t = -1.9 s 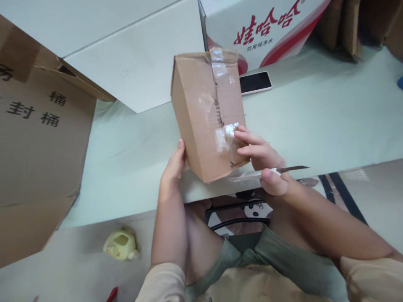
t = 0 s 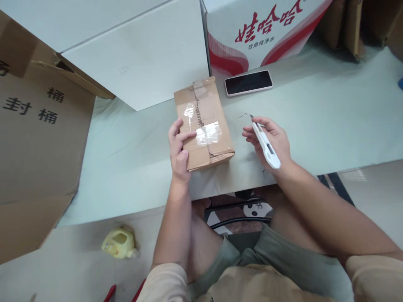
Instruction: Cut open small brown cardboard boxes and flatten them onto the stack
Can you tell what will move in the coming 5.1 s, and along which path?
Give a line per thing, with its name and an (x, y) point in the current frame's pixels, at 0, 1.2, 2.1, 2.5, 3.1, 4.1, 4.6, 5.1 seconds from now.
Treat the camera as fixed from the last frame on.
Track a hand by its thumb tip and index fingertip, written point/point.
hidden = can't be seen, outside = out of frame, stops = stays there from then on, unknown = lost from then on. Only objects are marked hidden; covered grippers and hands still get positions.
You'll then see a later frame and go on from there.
small brown cardboard box: (203, 124) (201, 122) (200, 123) (201, 122) (193, 118) (190, 114) (190, 108) (194, 106)
white utility knife: (266, 143) (255, 140) (254, 139) (261, 140) (311, 117) (247, 130) stops
left hand: (188, 152)/(195, 136) (196, 156)/(204, 134) (194, 157)/(204, 135) (194, 156)/(203, 135) (196, 165)/(181, 137) (170, 138)/(160, 135) unknown
right hand: (252, 128)/(252, 122) (220, 122)/(215, 132) (214, 125)/(220, 140) (218, 128)/(222, 145) (262, 111)/(254, 112) (218, 147)/(215, 132) (218, 146)/(215, 123) (219, 138)/(221, 121)

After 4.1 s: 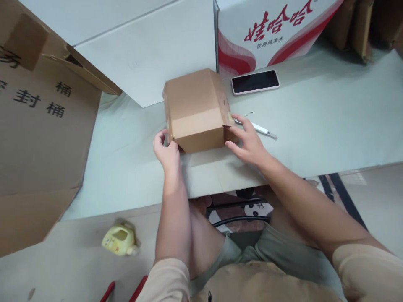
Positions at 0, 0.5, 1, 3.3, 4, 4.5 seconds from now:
small brown cardboard box: (197, 111) (199, 105) (202, 103) (190, 120) (244, 63) hidden
right hand: (224, 144)/(221, 129) (225, 143)/(222, 120) (226, 136)/(227, 118) (273, 98)/(265, 106) (275, 118)/(271, 118) outside

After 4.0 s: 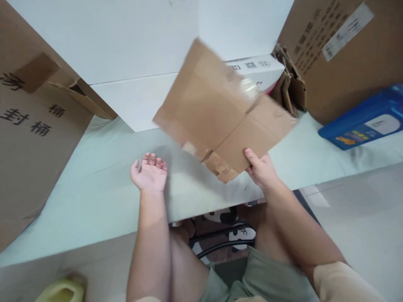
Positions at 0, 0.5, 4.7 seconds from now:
small brown cardboard box: (222, 113) (364, 35) (304, 72)
left hand: (136, 160)/(147, 156) (147, 152)/(155, 153) (154, 147)/(160, 148)
right hand: (243, 149)/(243, 148) (347, 89)/(352, 82) (283, 100)/(296, 86)

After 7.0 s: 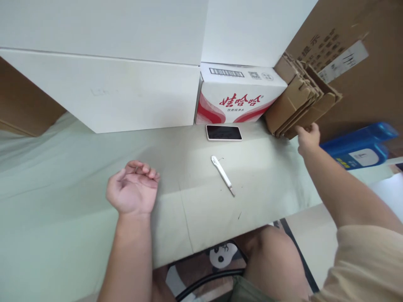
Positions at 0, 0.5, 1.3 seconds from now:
right hand: (296, 129)/(303, 122) (292, 121)/(288, 122) (258, 172)/(259, 163)

